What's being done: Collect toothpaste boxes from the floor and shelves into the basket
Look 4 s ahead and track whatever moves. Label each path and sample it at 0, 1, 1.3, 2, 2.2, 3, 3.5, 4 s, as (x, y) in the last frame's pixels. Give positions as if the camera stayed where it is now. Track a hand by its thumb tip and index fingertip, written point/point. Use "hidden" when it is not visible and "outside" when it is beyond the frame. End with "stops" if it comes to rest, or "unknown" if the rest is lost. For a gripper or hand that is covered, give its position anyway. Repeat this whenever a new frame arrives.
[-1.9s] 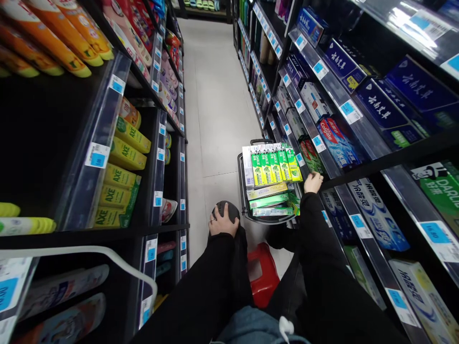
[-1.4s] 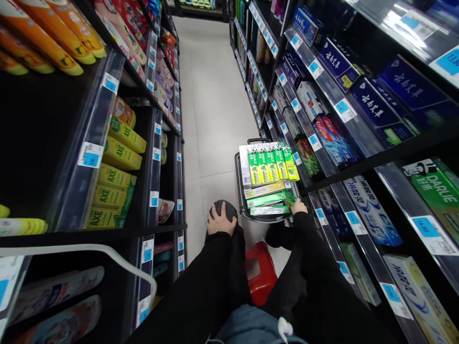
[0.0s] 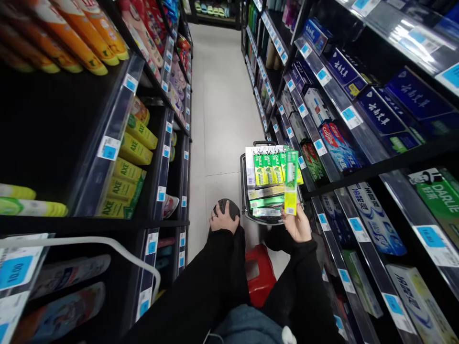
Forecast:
green and yellow Darlie toothpaste box: (291, 182) (250, 171) (250, 169) stops
green and yellow Darlie toothpaste box: hidden (293, 204) (293, 204) (293, 204) (293, 204) (291, 201) (300, 206) (373, 250)
right hand: (292, 203)/(289, 195) (251, 182)/(251, 185) (250, 181)/(251, 185) (247, 193)/(247, 196) (267, 207)/(268, 205) (292, 208)/(297, 209) (309, 209)/(309, 207) (351, 232)/(343, 241)

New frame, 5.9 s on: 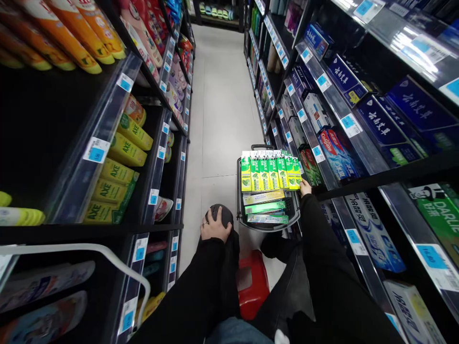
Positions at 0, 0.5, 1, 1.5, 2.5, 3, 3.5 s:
right hand: (297, 180)/(298, 177) (302, 178)/(301, 177) (279, 224)/(278, 217) (277, 214)/(275, 205) (278, 222)/(273, 207) (258, 214)/(263, 206) unknown

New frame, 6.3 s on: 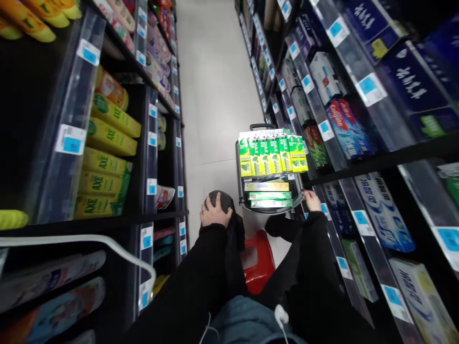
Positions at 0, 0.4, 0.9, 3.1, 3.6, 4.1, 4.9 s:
small dark blue toothpaste box: hidden hidden hidden hidden (275, 257) (279, 269) (264, 256)
small dark blue toothpaste box: hidden hidden hidden hidden (291, 264) (294, 267) (276, 240)
left hand: (227, 208)/(217, 194) (231, 200)/(219, 191) (234, 208)/(217, 191) (223, 227)/(217, 214) (298, 311)/(294, 259) (297, 299)/(289, 271) (286, 275)/(272, 247)

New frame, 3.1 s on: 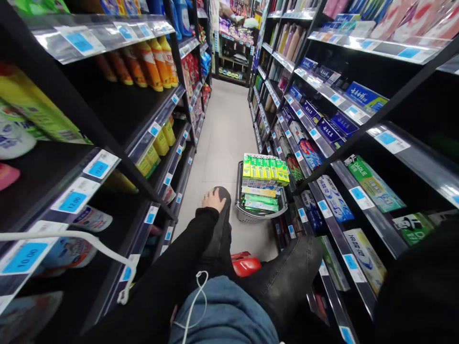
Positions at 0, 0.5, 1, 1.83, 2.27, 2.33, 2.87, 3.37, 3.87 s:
small dark blue toothpaste box: hidden (263, 209) (265, 227) (256, 207) (249, 213) (249, 213) (246, 211) (247, 210) (243, 213)
small dark blue toothpaste box: hidden (273, 215) (276, 228) (264, 212) (271, 208) (271, 208) (259, 209) (259, 208) (255, 210)
left hand: (227, 197)/(224, 189) (276, 231)/(275, 205) (276, 235)/(272, 217) (269, 221)/(261, 207) (251, 204)/(254, 207) (250, 203)/(255, 207) (243, 201)/(255, 204) (242, 199)/(259, 201) (241, 200)/(260, 205)

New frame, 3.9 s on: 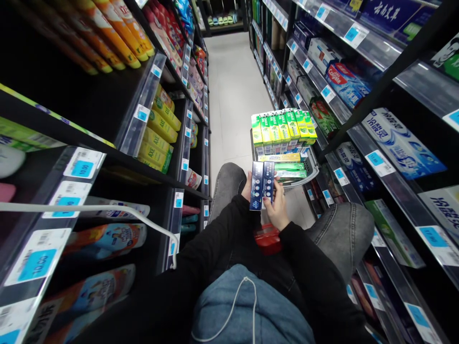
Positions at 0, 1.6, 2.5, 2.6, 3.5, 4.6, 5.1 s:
small dark blue toothpaste box: (256, 185) (266, 185) (264, 182) (263, 182) (263, 182) hidden (263, 191)
small dark blue toothpaste box: (268, 182) (283, 183) (275, 180) (274, 180) hidden (272, 187) (270, 190)
left hand: (251, 171)/(275, 173) (259, 175)/(268, 176) (259, 174)/(274, 173) (259, 173)/(275, 173) (267, 174)/(271, 173) unknown
right hand: (264, 197)/(272, 179) (288, 182)/(286, 186) (272, 189)/(278, 184) (265, 192)/(278, 183) unknown

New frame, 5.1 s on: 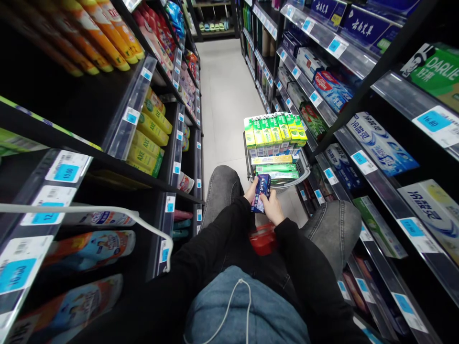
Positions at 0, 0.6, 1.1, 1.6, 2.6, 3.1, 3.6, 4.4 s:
small dark blue toothpaste box: (257, 192) (261, 191) (306, 175) (297, 164) hidden hidden hidden hidden
small dark blue toothpaste box: (263, 191) (266, 190) (310, 171) (299, 162) hidden hidden hidden hidden
right hand: (261, 195)/(264, 192) (261, 195)/(266, 189) (305, 176)/(311, 171) (296, 170)/(301, 165) (291, 162)/(295, 160) (293, 156)/(295, 158) (294, 160)/(295, 161) (292, 162)/(294, 160)

